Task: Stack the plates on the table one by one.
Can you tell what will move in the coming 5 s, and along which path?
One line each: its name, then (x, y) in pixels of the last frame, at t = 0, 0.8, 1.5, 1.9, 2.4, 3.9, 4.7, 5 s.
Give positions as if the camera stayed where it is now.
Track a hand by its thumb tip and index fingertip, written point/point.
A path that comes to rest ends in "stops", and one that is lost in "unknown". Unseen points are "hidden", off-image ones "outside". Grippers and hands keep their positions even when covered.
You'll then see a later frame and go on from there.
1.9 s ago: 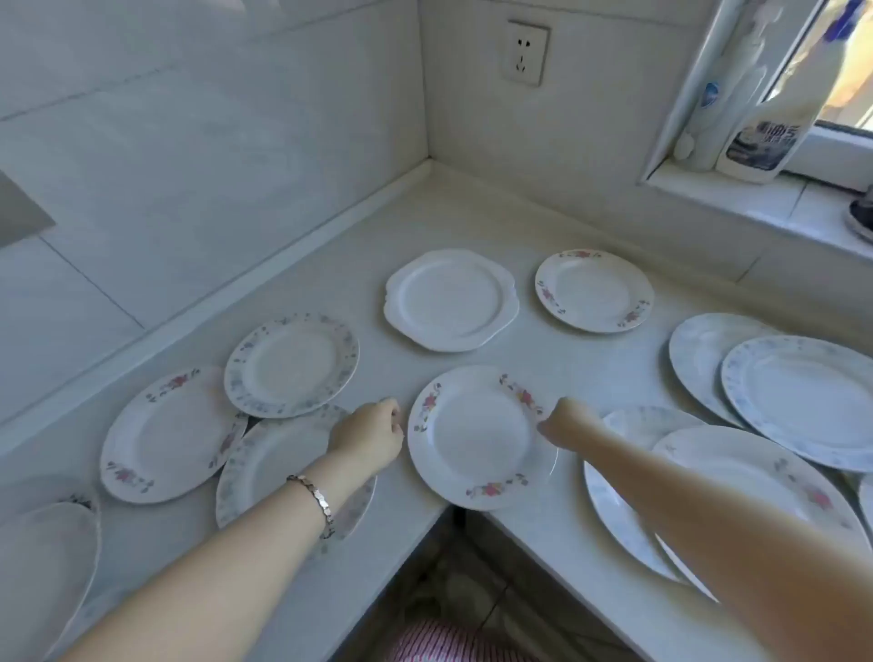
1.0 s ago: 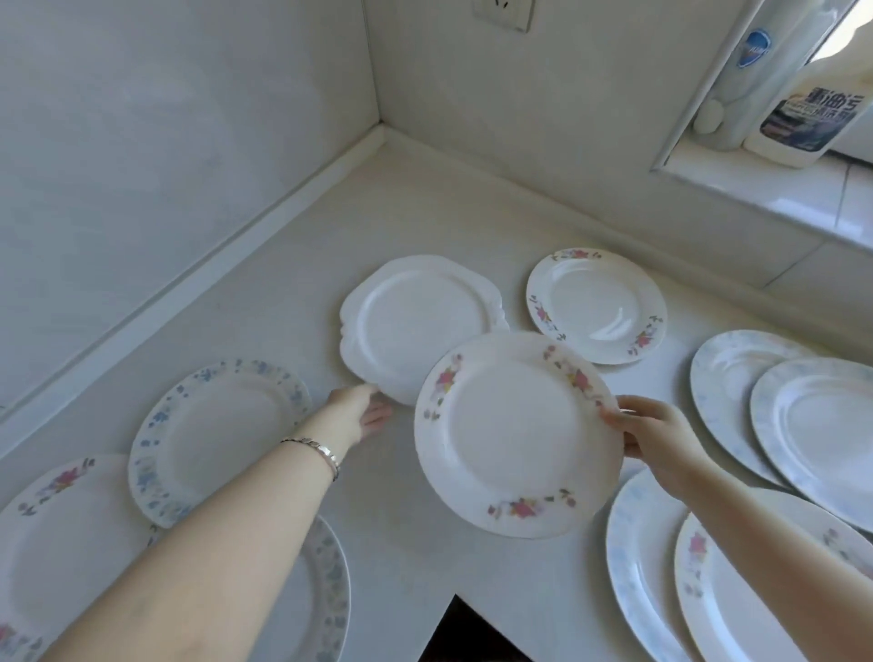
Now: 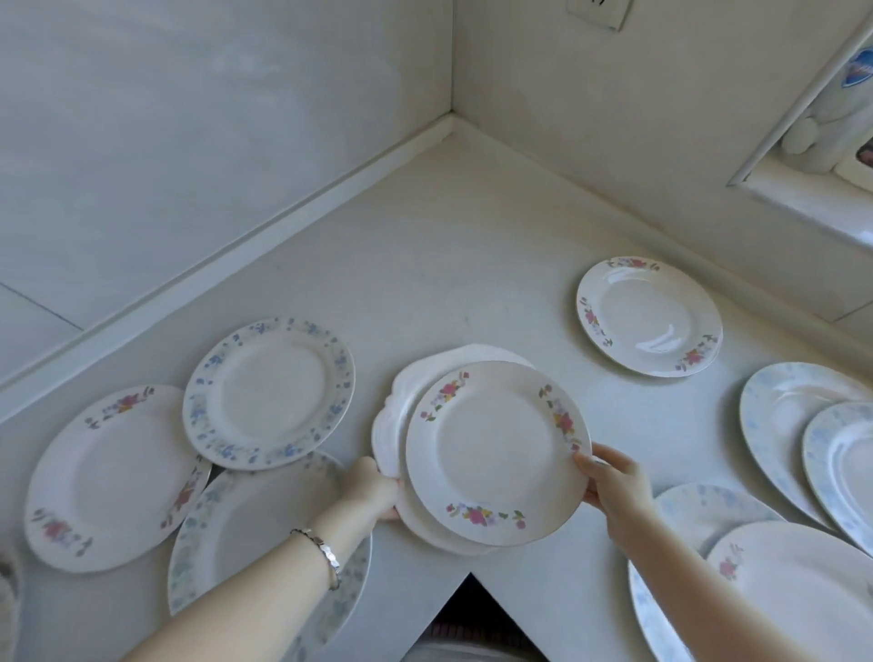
pink floral plate: (496, 452) (480, 445) (478, 446) (478, 446) hidden hidden hidden hidden
blue floral plate: (269, 392) (269, 392) (268, 391) (261, 385) (476, 443) (478, 445) hidden hidden
blue-green leaf-rimmed plate: (266, 553) (266, 553) (266, 553) (266, 553) (266, 553) (267, 574) (444, 449) (485, 458)
left hand: (399, 482)/(402, 479) (408, 464)/(415, 431) (322, 418)/(335, 407) (301, 419)/(307, 399) (396, 489)/(401, 465) (308, 494)/(309, 476) (372, 403)/(350, 408) (423, 422)/(398, 425)
right hand: (574, 456)/(565, 444) (556, 455)/(561, 448) (544, 470)/(565, 447) (529, 471)/(528, 447) (547, 405)/(556, 385) (538, 459)/(541, 434) (530, 438)/(524, 453) (561, 436)/(565, 459)

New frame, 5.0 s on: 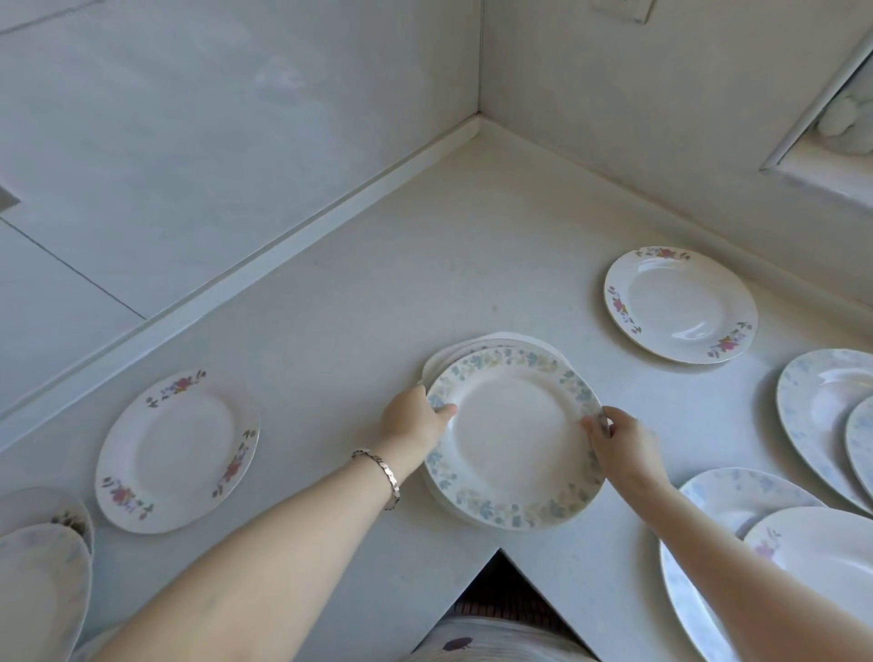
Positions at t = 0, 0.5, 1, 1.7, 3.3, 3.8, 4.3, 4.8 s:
pink floral plate: (179, 450) (179, 450) (179, 450) (179, 450) (336, 401) (582, 340) (613, 362) (576, 388)
pale blue-rimmed plate: (38, 594) (38, 594) (38, 594) (38, 594) (18, 600) (430, 437) (506, 429) (503, 429)
left hand: (454, 402)/(430, 406) (449, 394)/(423, 394) (446, 403)/(419, 382) (236, 487)/(247, 496) (67, 486)/(49, 490) (366, 457)/(363, 451) (449, 441)/(443, 433) (451, 434)/(428, 443)
right hand: (590, 416)/(594, 439) (584, 402)/(594, 401) (570, 407)/(592, 392) (349, 440)/(345, 438) (388, 446)/(382, 430) (643, 396)/(644, 379) (672, 421)/(676, 404) (633, 435)/(634, 417)

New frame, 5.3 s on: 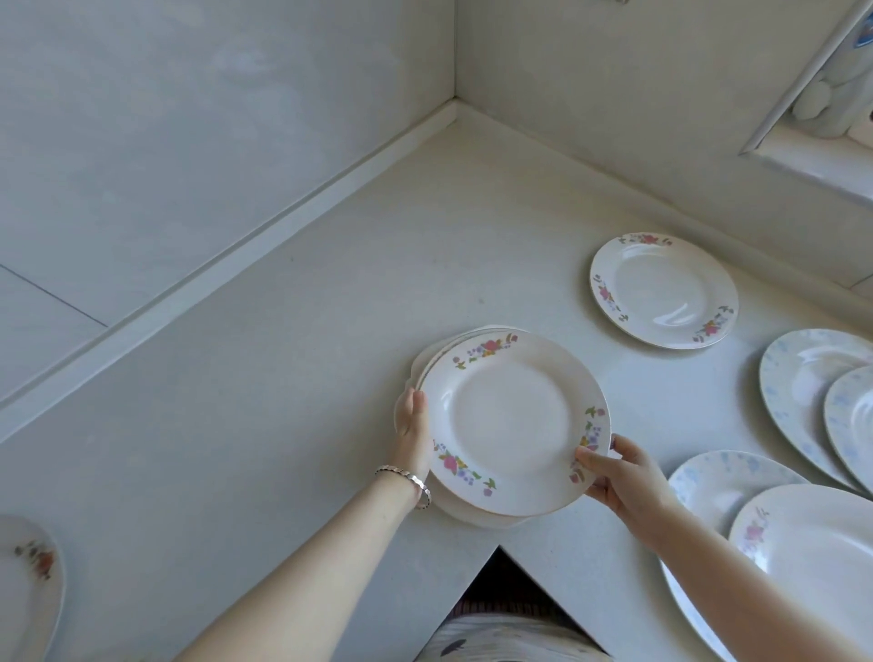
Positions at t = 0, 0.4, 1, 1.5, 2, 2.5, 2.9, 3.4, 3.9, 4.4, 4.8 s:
pink floral plate: (513, 422) (508, 420) (503, 422) (503, 420) (495, 389) stops
blue floral plate: outside outside outside outside outside outside outside outside outside (453, 469) (552, 429)
blue-green leaf-rimmed plate: outside outside outside outside outside outside outside outside outside (224, 571) (327, 422)
left hand: (418, 389)/(408, 385) (421, 392)/(410, 382) (412, 393)/(406, 381) (419, 391)/(407, 379) (206, 598)/(219, 615) outside outside unknown
right hand: (574, 453)/(572, 443) (570, 436)/(607, 467) (582, 393)/(587, 373) (580, 396)/(581, 378) (381, 460)/(385, 456) outside outside outside (251, 589)/(247, 612) (538, 452)/(551, 475) (625, 422)/(644, 438)

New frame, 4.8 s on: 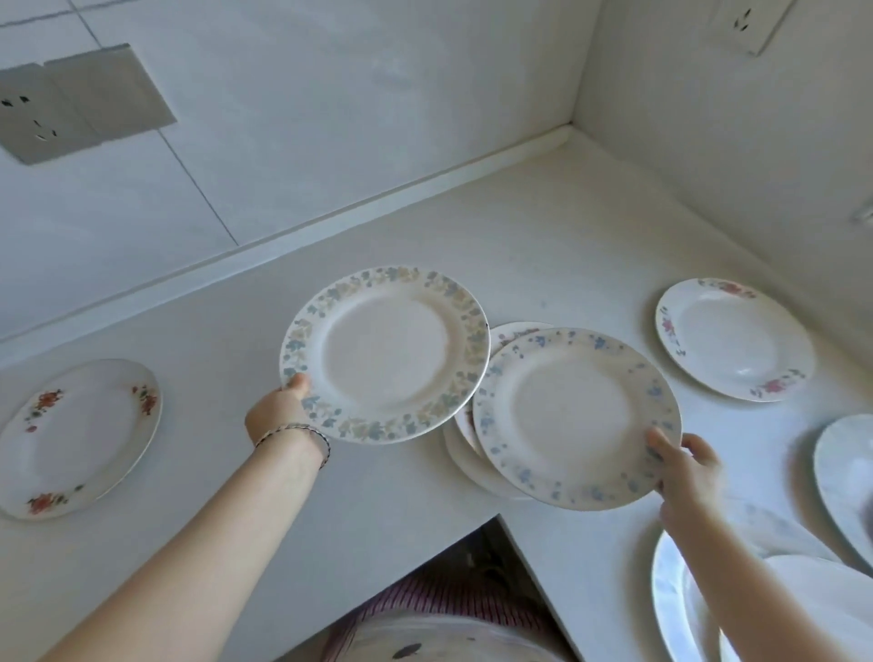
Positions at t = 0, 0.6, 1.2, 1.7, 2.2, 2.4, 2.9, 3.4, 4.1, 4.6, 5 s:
blue floral plate: (577, 416) (545, 394) (538, 385) hidden hidden hidden hidden hidden hidden hidden hidden
blue-green leaf-rimmed plate: (385, 354) (376, 346) (416, 353) (554, 402) (543, 412) (536, 403) (536, 406) (556, 395) (556, 395) (556, 395) hidden
orange-flower plate: (78, 438) (78, 438) (78, 438) (78, 438) (78, 438) (78, 438) (78, 438) (78, 438) (77, 427) (291, 357) (527, 408)
left hand: (305, 376)/(312, 407) (305, 358)/(304, 373) (336, 346)/(340, 366) (476, 370)/(455, 384) (471, 375)/(446, 389) (470, 361)/(462, 365) (472, 357)/(459, 351) (261, 437)/(267, 436) (63, 471)/(68, 466) (220, 411)/(211, 398) (456, 420)/(455, 407)
right hand: (651, 434)/(664, 449) (608, 421)/(633, 422) (599, 391)/(649, 378) (629, 406)/(642, 397) (614, 413)/(636, 412) (602, 411)/(630, 389) (600, 403)/(631, 386) (403, 387)/(393, 381) (261, 436)/(258, 435) (418, 338)/(397, 345) (617, 444)/(619, 418)

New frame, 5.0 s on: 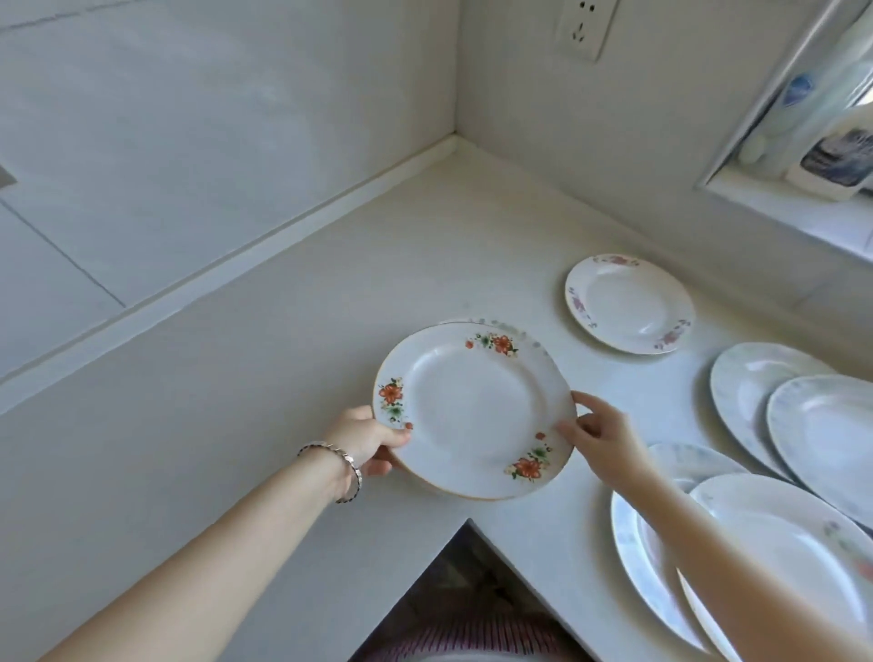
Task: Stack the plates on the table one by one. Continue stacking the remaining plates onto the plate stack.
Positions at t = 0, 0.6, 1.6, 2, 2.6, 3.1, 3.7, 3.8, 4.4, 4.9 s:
orange-flower plate: (473, 410) (478, 397) (475, 386) (475, 386) (475, 386) hidden hidden hidden hidden hidden
pink floral plate: (629, 303) (629, 303) (629, 301) (622, 301) (505, 396) (478, 392) (485, 393) (477, 388) stops
pink floral plate: (784, 566) (784, 566) (784, 566) (784, 566) (784, 566) (784, 566) (784, 566) (784, 566) (792, 590) (824, 594)
left hand: (408, 439)/(405, 426) (423, 416)/(405, 419) (414, 350)/(432, 323) (419, 347)/(428, 321) (412, 343)/(403, 337) (416, 354)/(411, 343) (457, 361)/(435, 325) (506, 371)/(506, 345) (642, 497)/(629, 465) (621, 503)/(624, 513)
right hand: (559, 421)/(556, 397) (555, 408)/(560, 381) (629, 335)/(627, 343) (635, 355)/(639, 342) (580, 430)/(576, 418) (546, 412)/(570, 403) (559, 407)/(560, 411) (584, 441)/(574, 444) outside outside

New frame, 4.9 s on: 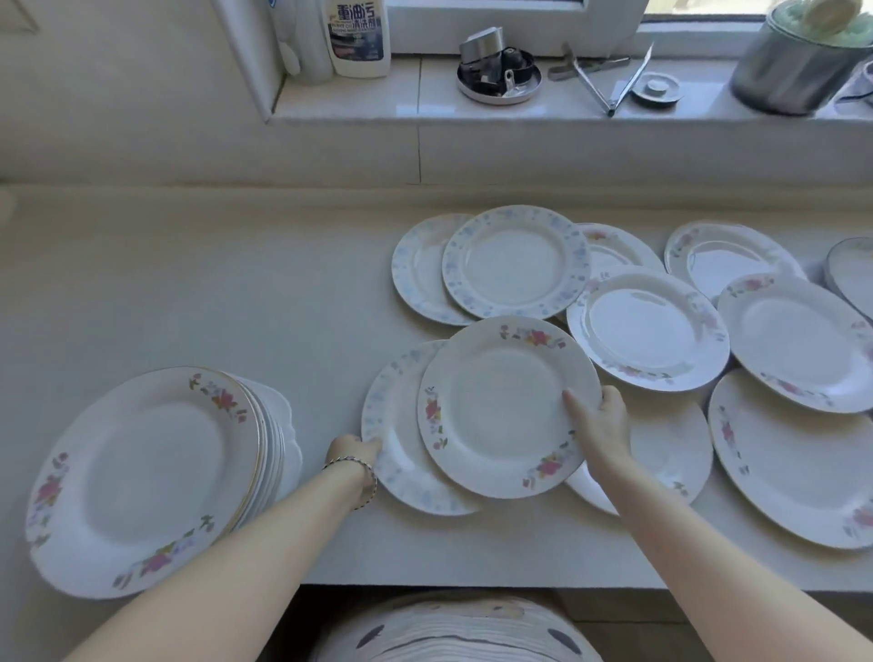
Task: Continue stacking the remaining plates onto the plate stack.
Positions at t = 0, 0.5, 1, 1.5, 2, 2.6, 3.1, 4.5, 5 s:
pale blue floral plate: (426, 430) (370, 424) (115, 465) (150, 483) (156, 476) (141, 485) hidden hidden hidden
pink floral plate: (509, 407) (466, 338) (334, 329) (315, 350) (323, 359) (246, 425) (205, 458) (139, 468) (139, 468)
left hand: (378, 446)/(377, 457) (287, 423)/(292, 428) outside (37, 547)/(50, 563) (53, 534)/(33, 527) (64, 529)/(25, 513) (32, 523)/(28, 510) (355, 315)/(372, 314) (422, 302)/(423, 297)
right hand: (566, 390)/(577, 396) (527, 341)/(532, 333) (358, 345)/(362, 339) (325, 366)/(336, 358) (339, 367)/(353, 361) (261, 384)/(257, 386) (223, 416)/(246, 389) (523, 304)/(533, 321) (519, 290)/(526, 286)

